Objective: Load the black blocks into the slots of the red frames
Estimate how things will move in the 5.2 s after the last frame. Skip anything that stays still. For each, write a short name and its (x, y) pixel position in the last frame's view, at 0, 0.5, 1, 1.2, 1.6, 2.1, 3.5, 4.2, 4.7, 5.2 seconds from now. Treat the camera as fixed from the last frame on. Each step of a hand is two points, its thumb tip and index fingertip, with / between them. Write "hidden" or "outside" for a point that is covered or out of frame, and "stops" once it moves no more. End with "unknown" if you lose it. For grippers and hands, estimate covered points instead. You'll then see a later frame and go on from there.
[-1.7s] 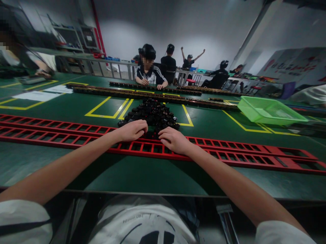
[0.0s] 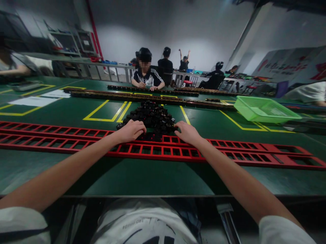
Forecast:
small black plastic block: (177, 129) (169, 128) (168, 131) (169, 131) (166, 137) (167, 137) (167, 137) hidden hidden hidden
left hand: (144, 131)/(145, 134) (143, 131)/(145, 134) (143, 131)/(145, 134) (143, 131)/(145, 134) (143, 131)/(145, 135) (143, 132)/(145, 134) (143, 131)/(145, 134) (145, 146)/(151, 134) (139, 147)/(150, 134) (140, 145)/(150, 134)
right hand: (176, 131)/(174, 128) (172, 129)/(166, 128) (169, 134)/(163, 128) (168, 134)/(163, 128) (166, 136)/(161, 134) (167, 133)/(163, 133) (165, 134)/(163, 135) (166, 148)/(158, 135) stops

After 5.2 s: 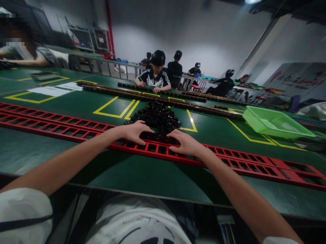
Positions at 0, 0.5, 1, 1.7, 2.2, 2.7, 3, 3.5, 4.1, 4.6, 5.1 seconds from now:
small black plastic block: hidden hidden (131, 121) (131, 125) (133, 123) (137, 127) (140, 128) (139, 128) (134, 124) (136, 129) (136, 130)
left hand: (145, 144)/(155, 134) (148, 141)/(154, 133) (133, 123)/(133, 121) (135, 128)/(132, 125) (136, 124)/(135, 125) (141, 131)/(143, 125) (142, 131)/(148, 126) (142, 129)/(147, 125) (137, 128)/(142, 121) (137, 132)/(142, 129) (136, 133)/(141, 131)

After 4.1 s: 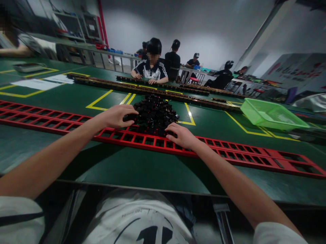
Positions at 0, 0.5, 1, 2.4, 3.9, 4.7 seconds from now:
small black plastic block: (130, 118) (132, 123) (132, 125) (132, 126) (133, 128) hidden
left hand: (134, 122)/(139, 115) (134, 126)/(139, 123) (132, 127)/(137, 125) (133, 131)/(137, 126) (138, 124)/(134, 128) (133, 118)/(134, 112)

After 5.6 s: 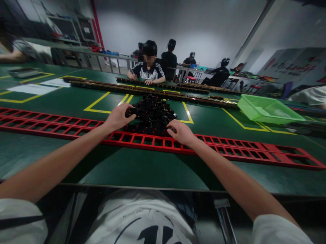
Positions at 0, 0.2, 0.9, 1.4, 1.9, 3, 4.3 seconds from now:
small black plastic block: (130, 113) (134, 119) (146, 134) (145, 136) (147, 139) stops
left hand: (135, 115)/(134, 109) (139, 123)/(142, 115) (146, 138)/(152, 132) (148, 140)/(152, 135) (150, 143)/(160, 134) (147, 144)/(155, 137) (148, 141)/(151, 140)

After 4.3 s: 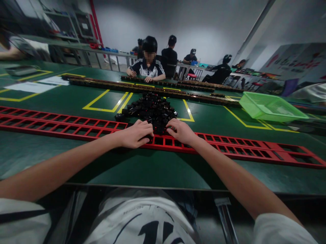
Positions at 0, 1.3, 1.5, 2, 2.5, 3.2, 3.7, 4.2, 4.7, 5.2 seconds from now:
small black plastic block: hidden (136, 115) (137, 116) (140, 124) (139, 132) (139, 136) (139, 136) (138, 140) (139, 144) (139, 141)
left hand: (148, 139)/(151, 139) (135, 114)/(140, 113) (140, 121)/(143, 112) (147, 130)/(139, 125) (143, 133)/(148, 130) (145, 142)/(145, 135) (145, 142)/(144, 135) (146, 144)/(144, 138) (141, 137)/(147, 134) (144, 132)/(151, 129)
right hand: (168, 129)/(166, 128) (168, 129)/(165, 128) (167, 130)/(166, 128) (168, 129)/(166, 128) (168, 129)/(166, 128) (168, 129)/(166, 128) (168, 129)/(165, 128) (169, 129)/(165, 128) (168, 133)/(163, 128) (164, 122)/(162, 122)

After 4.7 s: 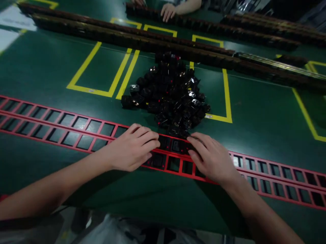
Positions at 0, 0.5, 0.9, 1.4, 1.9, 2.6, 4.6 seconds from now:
small black plastic block: hidden hidden hidden (161, 125) (161, 116) (119, 158) (125, 160)
left hand: (149, 153)/(159, 147) (154, 149)/(166, 142) (154, 151)/(166, 143) (159, 124)/(168, 119) (164, 120)/(167, 116) (126, 166)/(133, 157) unknown
right hand: (191, 149)/(184, 138) (188, 137)/(185, 132) (193, 127)/(191, 123) (201, 125)/(200, 125) (200, 124)/(198, 126) (198, 125)/(196, 129) (267, 218)/(253, 211)

